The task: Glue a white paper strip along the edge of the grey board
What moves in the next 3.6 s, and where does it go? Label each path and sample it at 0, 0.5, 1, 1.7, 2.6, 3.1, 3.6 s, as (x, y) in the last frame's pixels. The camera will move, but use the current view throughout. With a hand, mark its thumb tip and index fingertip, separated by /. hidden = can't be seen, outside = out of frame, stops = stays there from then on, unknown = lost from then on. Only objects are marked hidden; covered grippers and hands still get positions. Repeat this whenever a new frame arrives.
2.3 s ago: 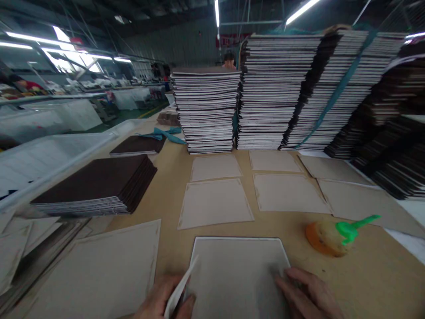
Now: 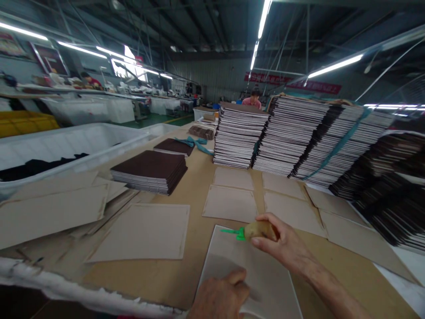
amber glue bottle with green nozzle: (259, 232) (246, 225) (242, 221) (236, 216) (282, 224) (317, 238) (297, 235)
left hand: (239, 316)/(248, 305) outside/(246, 306) (236, 315)/(250, 302) (235, 318)/(252, 304) (231, 317)/(248, 299) (229, 314)/(246, 294) (231, 316)/(248, 297)
right hand: (254, 238)/(256, 223) (242, 228)/(242, 222) (241, 223)/(239, 218) (235, 219)/(239, 219) (280, 226)/(284, 230) (310, 238)/(313, 242) (290, 234)/(292, 237)

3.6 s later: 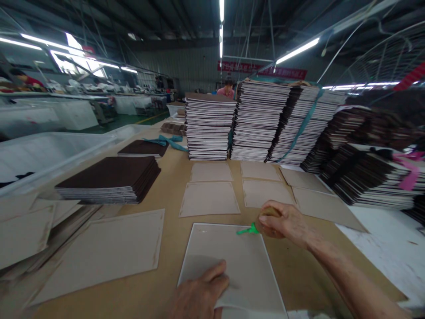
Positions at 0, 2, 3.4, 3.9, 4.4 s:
amber glue bottle with green nozzle: (268, 218) (332, 244) stops
bundle of white paper strips: hidden (204, 266) (204, 257) (175, 260) (176, 252)
single white paper strip: hidden hidden (228, 256) (229, 246) (229, 251)
left hand: (208, 315)/(228, 289) (224, 264)/(223, 275) (224, 256)/(224, 287) (197, 257)/(192, 264) (193, 242)/(188, 260)
right hand: (261, 219)/(264, 220) (262, 261)/(260, 274) (238, 241)/(234, 233) (265, 233)/(261, 238) (265, 243)/(267, 256)

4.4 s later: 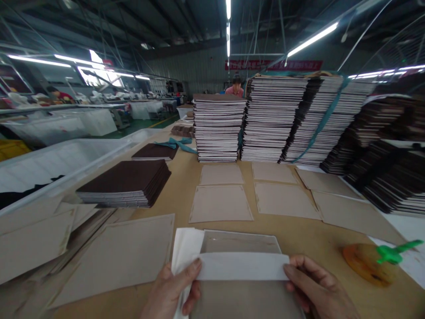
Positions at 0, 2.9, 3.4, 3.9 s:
bundle of white paper strips: (185, 265) hidden hidden (202, 229)
single white paper strip: (243, 267) (238, 238) stops
right hand: (285, 261)/(288, 275) (271, 235)/(276, 236) (274, 239)/(276, 235) (274, 241)/(272, 244)

